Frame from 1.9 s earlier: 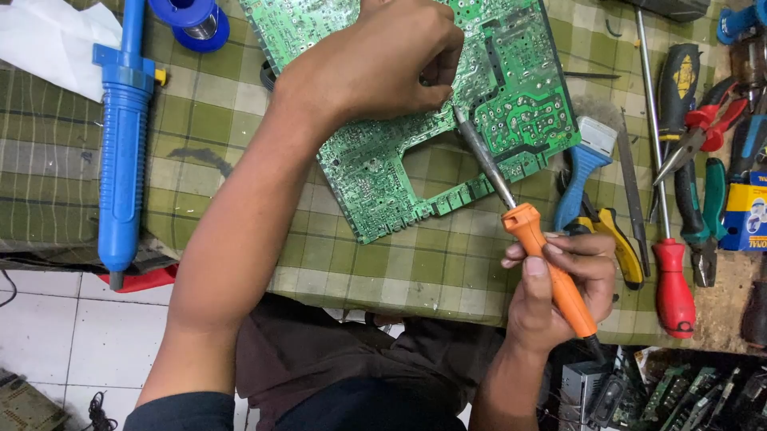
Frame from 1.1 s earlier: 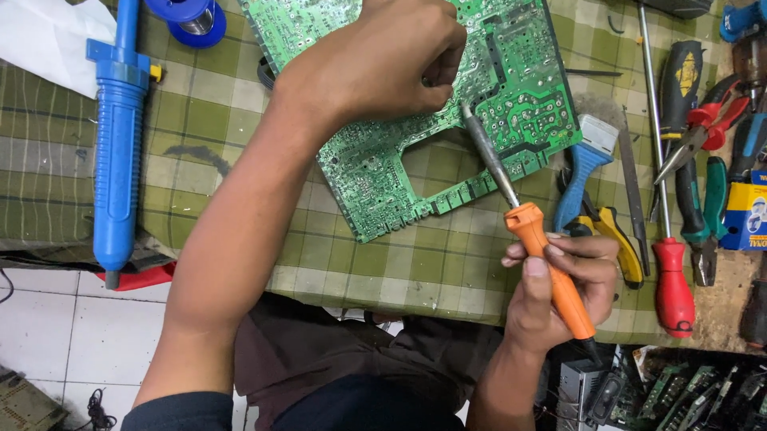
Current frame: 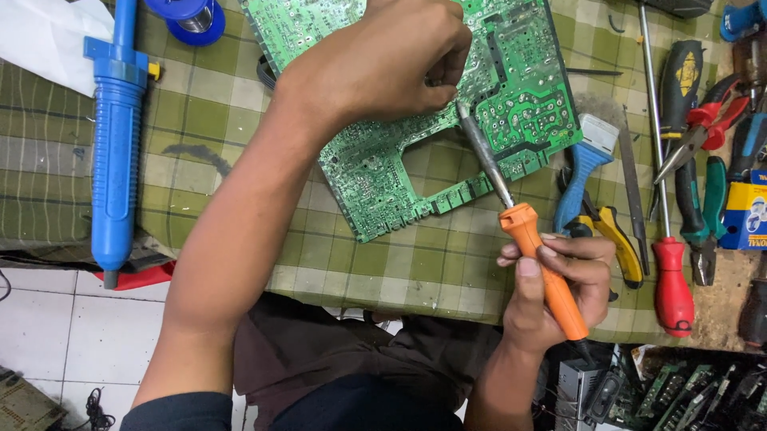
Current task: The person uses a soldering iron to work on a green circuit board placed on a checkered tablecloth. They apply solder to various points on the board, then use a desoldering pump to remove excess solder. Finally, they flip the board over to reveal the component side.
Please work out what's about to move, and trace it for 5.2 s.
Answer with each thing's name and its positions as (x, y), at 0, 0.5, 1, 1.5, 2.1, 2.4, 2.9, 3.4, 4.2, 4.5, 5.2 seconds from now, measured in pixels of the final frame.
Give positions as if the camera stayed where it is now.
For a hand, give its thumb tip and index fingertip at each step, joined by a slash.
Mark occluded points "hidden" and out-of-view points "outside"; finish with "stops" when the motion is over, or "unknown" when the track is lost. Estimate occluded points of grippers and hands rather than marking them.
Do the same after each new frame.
orange-handled soldering iron: (520, 221) (518, 224) (518, 221) (572, 224) (585, 227) (586, 227) (586, 227) (587, 229) (528, 222) stops
right hand: (532, 258)/(544, 262) (532, 259)/(546, 265) (532, 258)/(543, 262) (585, 263)/(602, 267) (609, 269)/(619, 272) (609, 270)/(619, 272) (609, 269)/(622, 269) (612, 272)/(622, 274) (550, 262)/(560, 264) (547, 260)/(560, 261) (541, 260)/(552, 260)

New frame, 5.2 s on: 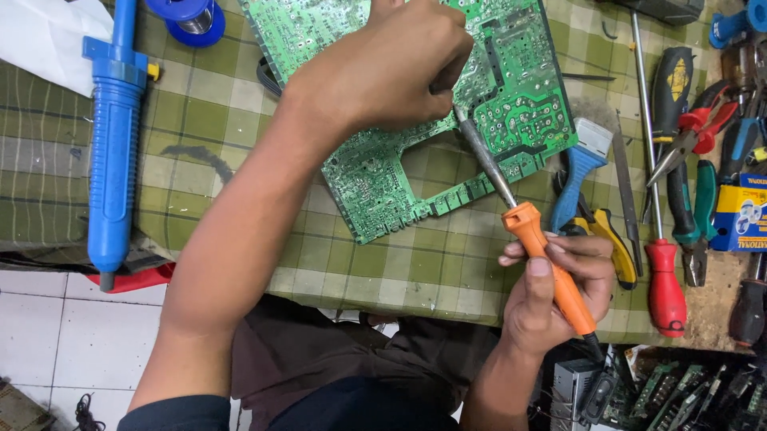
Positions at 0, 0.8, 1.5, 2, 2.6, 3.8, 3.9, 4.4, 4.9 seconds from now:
left hand: (430, 85)/(425, 95) (437, 93)/(427, 98) (434, 82)/(420, 94) (434, 72)/(418, 91) (443, 78)/(435, 93) (439, 80)/(431, 89) (439, 78)/(430, 86) (432, 75)/(431, 81) (435, 67)/(437, 77)

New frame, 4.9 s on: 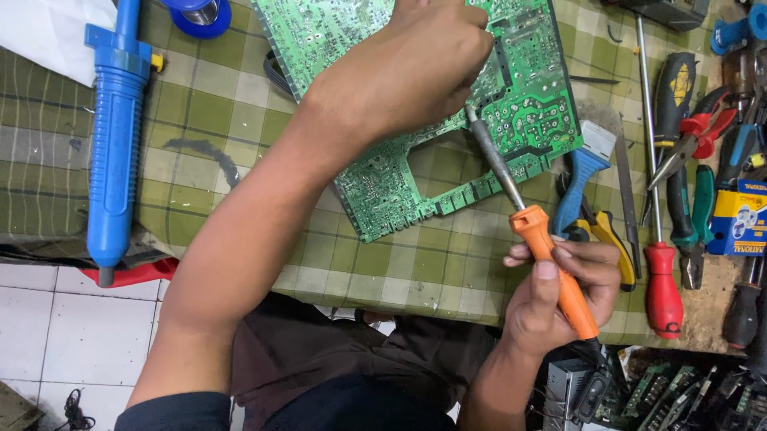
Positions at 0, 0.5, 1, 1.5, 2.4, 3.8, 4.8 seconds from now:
orange-handled soldering iron: (530, 224) (525, 224) (524, 222) (535, 226) (524, 222) (527, 224) (549, 229)
right hand: (550, 261)/(559, 264) (541, 265)/(554, 265) (540, 262)/(552, 262) (552, 265)/(567, 268) (541, 259)/(555, 263) (544, 261)/(557, 264) (570, 272)/(583, 271)

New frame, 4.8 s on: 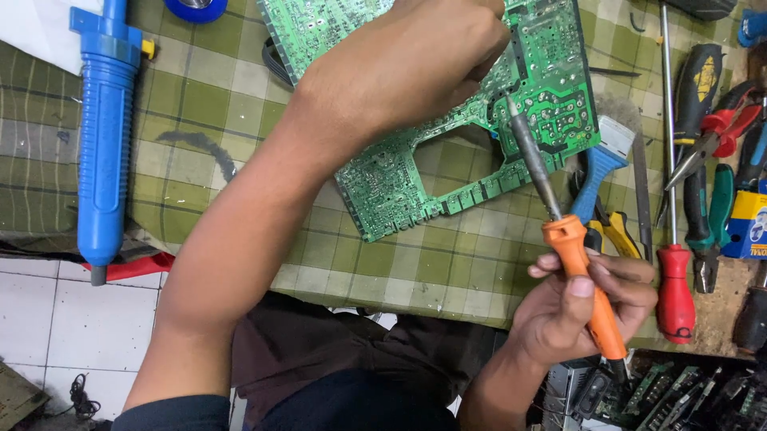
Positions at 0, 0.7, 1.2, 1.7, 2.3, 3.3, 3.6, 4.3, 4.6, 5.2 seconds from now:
orange-handled soldering iron: (564, 233) (554, 230) (538, 225) (537, 226) (556, 230) (557, 229) (557, 230) (561, 235) (563, 237) (542, 223)
left hand: (457, 60)/(450, 73) (457, 72)/(449, 77) (458, 69)/(450, 74) (458, 70)/(448, 73) (451, 72)/(450, 76) (450, 68)/(441, 73) (451, 68)/(445, 73) (458, 56)/(441, 83) (446, 58)/(433, 76) (437, 54)/(427, 69)
right hand: (586, 281)/(599, 280) (573, 272)/(587, 272) (556, 267)/(571, 267) (552, 266)/(567, 270) (576, 273)/(590, 276) (577, 275)/(594, 274) (577, 274)/(591, 277) (581, 277)/(598, 283) (586, 280)/(596, 283) (561, 261)/(573, 262)

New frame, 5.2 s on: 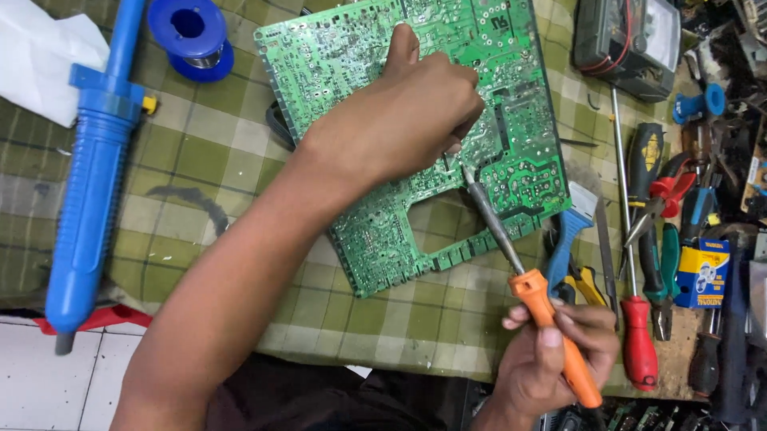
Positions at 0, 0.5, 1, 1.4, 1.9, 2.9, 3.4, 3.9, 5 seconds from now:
left hand: (434, 130)/(427, 145) (408, 123)/(420, 143) (410, 119)/(419, 142) (436, 116)/(428, 150) (454, 127)/(458, 144) (455, 134)/(449, 152) (448, 124)/(444, 154) (458, 138)/(446, 154) (454, 123)/(445, 152)
right hand: (550, 326)/(559, 326) (542, 334)/(556, 336) (541, 329)/(555, 336) (543, 330)/(554, 335) (544, 328)/(556, 335) (546, 329)/(555, 334) (546, 329)/(555, 331) (535, 328)/(545, 332) (539, 331)/(548, 334)

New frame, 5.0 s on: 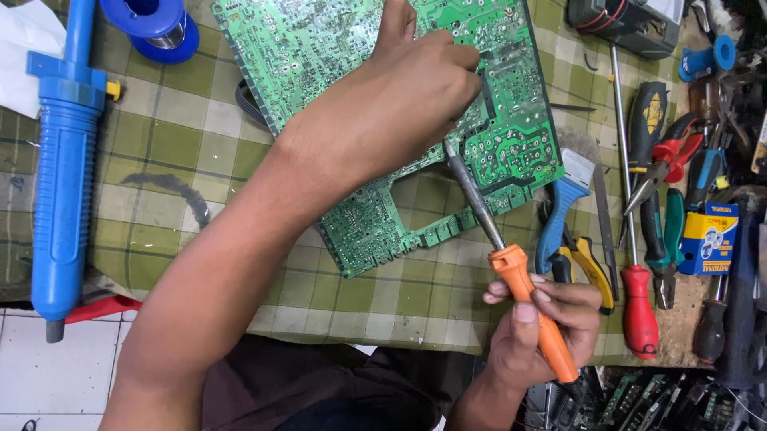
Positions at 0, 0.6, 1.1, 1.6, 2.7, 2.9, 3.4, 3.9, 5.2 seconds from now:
orange-handled soldering iron: (509, 263) (510, 263) (536, 267) (617, 298) (655, 325) (654, 325) (651, 324) (532, 282) (507, 269)
left hand: (432, 91)/(424, 123) (438, 92)/(427, 123) (439, 103)/(425, 125) (440, 113)/(424, 139) (449, 146)/(440, 136) (451, 145)/(436, 138) (444, 127)/(436, 129) (438, 124)/(429, 124) (438, 115)/(426, 125)
right hand: (526, 304)/(538, 307) (527, 305)/(539, 305) (554, 312)/(569, 310) (635, 348)/(642, 345) (673, 366)/(665, 371) (673, 366)/(664, 369) (671, 369)/(661, 370) (546, 323)/(562, 326) (522, 309)/(534, 314)

